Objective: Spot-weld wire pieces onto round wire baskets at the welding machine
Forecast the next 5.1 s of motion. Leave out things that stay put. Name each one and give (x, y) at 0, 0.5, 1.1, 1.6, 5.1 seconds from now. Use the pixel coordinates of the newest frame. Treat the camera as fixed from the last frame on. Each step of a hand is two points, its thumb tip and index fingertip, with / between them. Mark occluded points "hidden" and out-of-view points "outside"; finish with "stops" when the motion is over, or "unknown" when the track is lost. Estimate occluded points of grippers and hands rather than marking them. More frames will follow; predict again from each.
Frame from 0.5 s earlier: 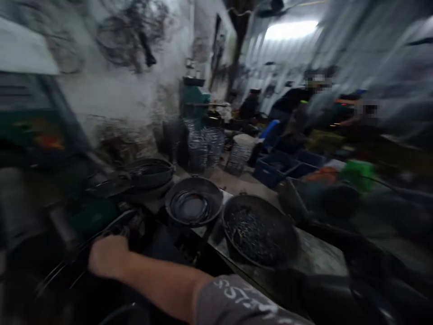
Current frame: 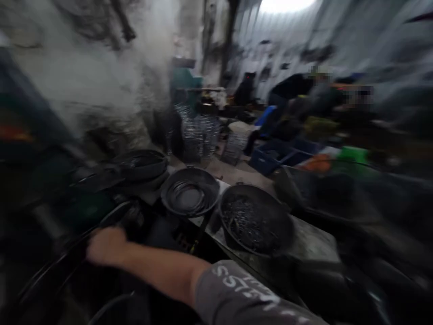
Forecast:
round wire basket: hidden (89, 254) (88, 255) (94, 249) (83, 262)

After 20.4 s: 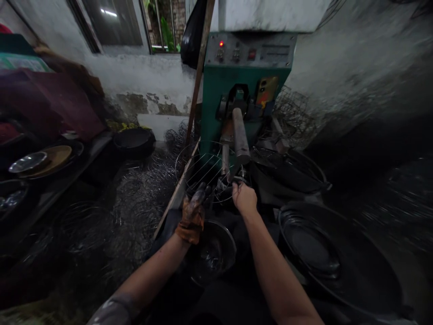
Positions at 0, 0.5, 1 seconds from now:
right hand: (235, 185)/(235, 185) (235, 183)/(236, 183) (220, 201)/(220, 204)

